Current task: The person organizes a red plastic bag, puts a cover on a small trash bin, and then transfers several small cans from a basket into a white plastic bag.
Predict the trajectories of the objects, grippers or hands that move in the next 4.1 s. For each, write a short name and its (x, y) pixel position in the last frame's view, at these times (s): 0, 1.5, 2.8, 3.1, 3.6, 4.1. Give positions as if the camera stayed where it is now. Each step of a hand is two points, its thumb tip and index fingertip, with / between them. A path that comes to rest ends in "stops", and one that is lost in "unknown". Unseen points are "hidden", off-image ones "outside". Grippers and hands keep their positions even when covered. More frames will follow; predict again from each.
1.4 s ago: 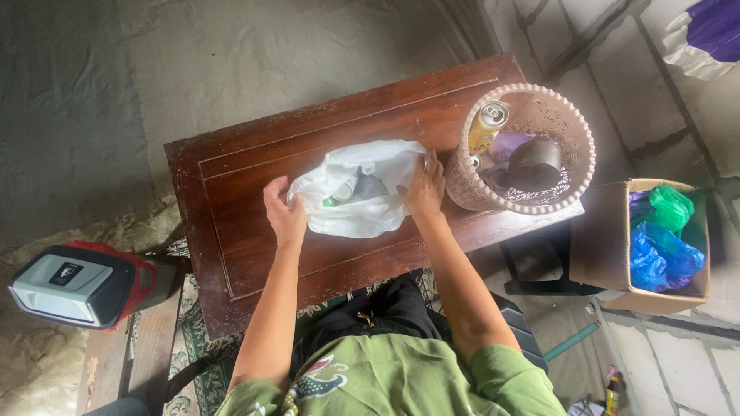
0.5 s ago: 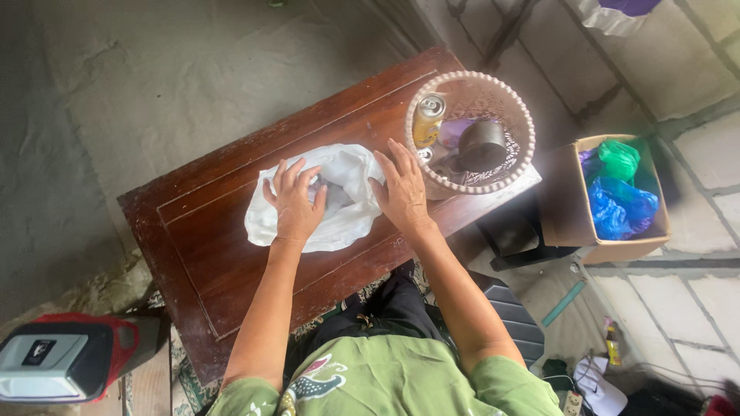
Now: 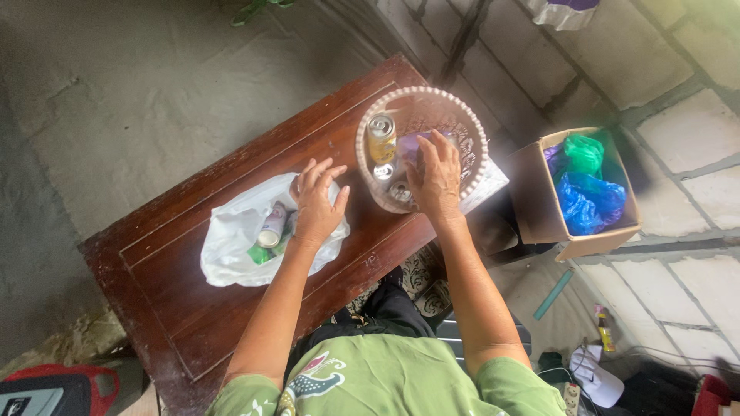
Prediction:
wide dark metal tin: (432, 165) (410, 166) (271, 232) (269, 224) (273, 223) (254, 238)
left hand: (348, 191)/(343, 170) (390, 164)/(381, 146) (271, 246)/(257, 230) (267, 240)/(260, 233) (275, 240)/(267, 230) (283, 209)/(273, 199)
right hand: (409, 167)/(421, 136) (416, 189)/(424, 146) (291, 244)/(295, 228) (294, 237)/(292, 228) (303, 229)/(297, 216) (315, 205)/(314, 191)

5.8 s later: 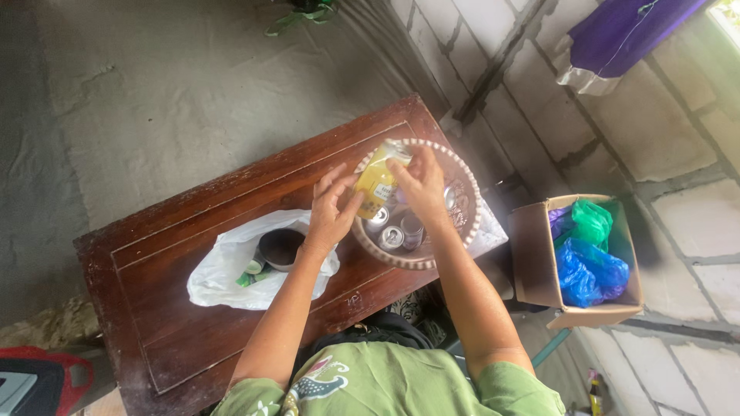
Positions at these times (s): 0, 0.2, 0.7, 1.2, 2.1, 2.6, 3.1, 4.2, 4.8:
white plastic bag: (257, 261) (257, 261) (257, 261) (257, 261) (250, 246) (264, 252) (255, 246) stops
yellow can: (379, 179) (370, 178) (304, 210) (287, 230) (268, 236) stops
purple can: (430, 183) (430, 183) (430, 183) (430, 183) (430, 183) (430, 183) (430, 183) (414, 188) (400, 191)
left hand: (362, 196)/(357, 179) (352, 198)/(346, 184) (286, 225)/(284, 210) (263, 243)/(256, 226) (234, 228)/(222, 206) (244, 252)/(221, 225) (243, 230)/(209, 205) (382, 198)/(377, 167) (387, 199)/(378, 171)
right hand: (390, 161)/(405, 146) (382, 162)/(401, 142) (318, 200)/(333, 176) (305, 240)/(313, 211) (318, 197)/(320, 167) (319, 217)/(322, 202) (311, 211)/(330, 175) (422, 200)/(434, 171) (419, 205)/(419, 192)

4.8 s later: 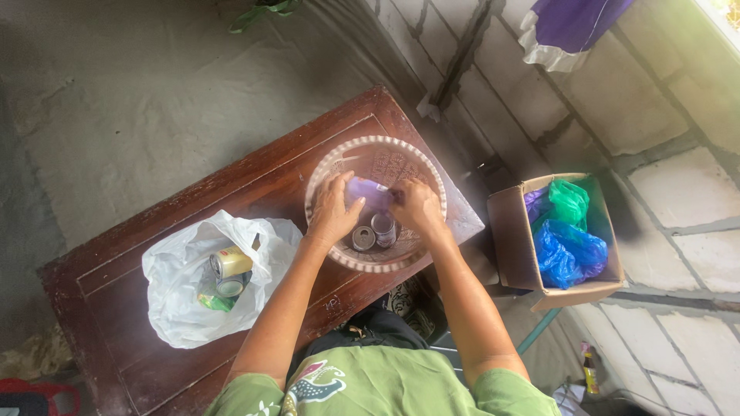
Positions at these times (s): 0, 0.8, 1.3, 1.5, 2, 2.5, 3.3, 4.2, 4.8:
white plastic bag: (217, 278) (217, 278) (217, 278) (217, 278) (232, 261) (240, 262) (248, 257) (257, 262) (266, 245)
purple can: (372, 193) (342, 201) (256, 242) (245, 256) (226, 261) (244, 272) stops
left hand: (362, 200)/(350, 172) (331, 200)/(307, 167) (236, 247)/(202, 220) (214, 267)/(193, 252) (215, 281)/(199, 254) (219, 273)/(191, 252) (213, 263)/(220, 259) (223, 275)/(217, 268) (219, 270)/(228, 274)
right hand: (396, 204)/(395, 190) (349, 210)/(351, 186) (267, 248)/(266, 221) (255, 262)/(250, 234) (237, 263)/(227, 240) (269, 241)/(271, 204) (271, 173)/(278, 174) (299, 221)/(302, 215) (301, 170)/(305, 159)

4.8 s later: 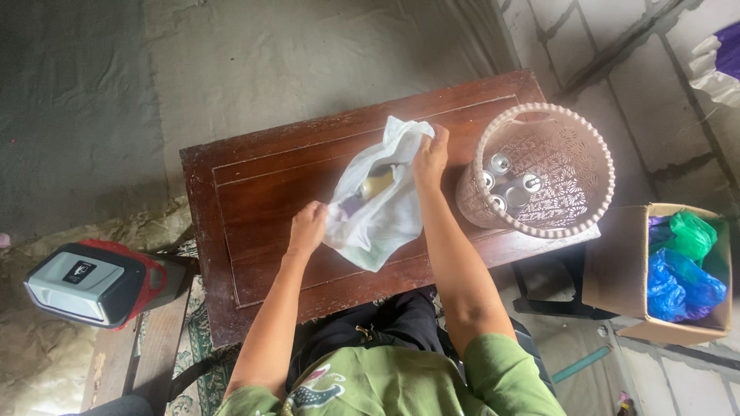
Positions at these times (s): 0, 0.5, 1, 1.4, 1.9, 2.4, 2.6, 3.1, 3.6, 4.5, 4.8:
pink lattice basket: (538, 171) (538, 171) (538, 171) (538, 171) (538, 171) (538, 171) (538, 171) (538, 171) (530, 164) (524, 128) (520, 130)
left hand: (322, 205)/(325, 212) (348, 192)/(336, 180) (316, 169)/(323, 175) (335, 180)/(326, 166) (333, 187)/(327, 188) (344, 178)/(332, 161) (376, 171)/(369, 150) (470, 175)/(465, 149) (480, 166)/(481, 135) (474, 166)/(453, 127) (473, 156)/(449, 127)
right hand: (428, 135)/(434, 126) (400, 177)/(422, 160) (425, 158)/(424, 166) (425, 164)/(439, 153) (418, 188)/(423, 172) (423, 175)/(435, 157) (451, 170)/(462, 153) (537, 183)/(558, 166) (574, 175)/(592, 157) (547, 185)/(558, 175) (545, 184)/(552, 180)

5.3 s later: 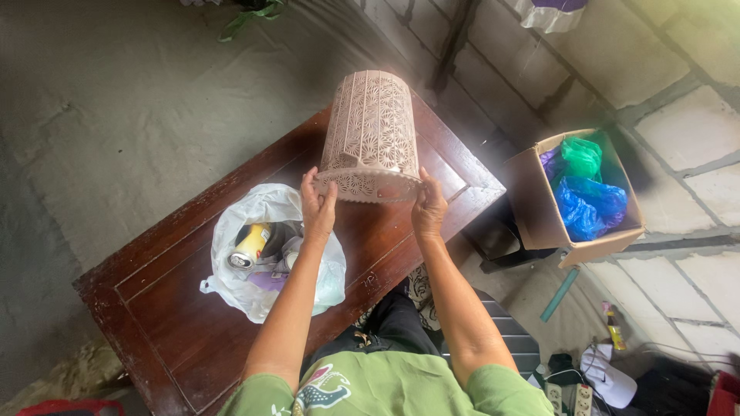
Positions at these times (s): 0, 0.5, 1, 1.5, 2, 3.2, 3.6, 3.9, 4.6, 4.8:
small white can: hidden hidden hidden hidden (369, 185) (369, 185) (365, 186) (364, 189) (335, 208) (298, 231)
left hand: (333, 184)/(316, 168) (330, 184)/(318, 175) (331, 189)/(317, 179) (331, 187)/(318, 179) (331, 187)/(314, 170) (353, 205)/(344, 191) (355, 199)/(352, 189) (357, 197)/(351, 190) (331, 226)/(323, 211) (294, 252)/(283, 234)
right hand: (419, 186)/(422, 174) (420, 186)/(421, 177) (425, 182)/(422, 173) (422, 187)/(420, 177) (417, 181)/(423, 172) (397, 205)/(403, 197) (378, 197)/(378, 190) (373, 201)/(373, 194) (349, 215)/(353, 209) (323, 223)/(329, 212)

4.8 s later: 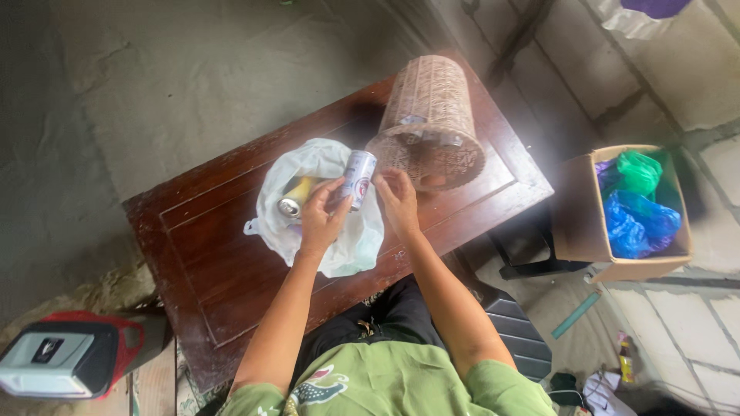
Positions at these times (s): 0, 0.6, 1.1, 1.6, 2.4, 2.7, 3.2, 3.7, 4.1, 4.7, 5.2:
pink lattice basket: (428, 125) (428, 125) (428, 125) (430, 125) (436, 119) (444, 110) (439, 111) (441, 114) (441, 107) stops
small white can: (357, 179) (325, 204) stops
left hand: (350, 198)/(343, 178) (323, 216)/(318, 203) (362, 193)/(360, 177) (383, 142)/(369, 128) (365, 148)/(369, 149) (367, 152)/(378, 146) (364, 155)/(369, 152) (367, 153)/(366, 157) (395, 162)/(383, 161) (431, 173)/(424, 164) (428, 177)/(419, 163)
right hand: (378, 180)/(384, 171) (369, 188)/(376, 175) (421, 185)/(435, 176) (489, 169)/(484, 170) (487, 170)/(468, 160) (486, 172)/(471, 154) (490, 172)/(473, 162) (495, 169)/(468, 162) (485, 174)/(478, 178) (443, 181)/(443, 180) (439, 180)/(442, 177)

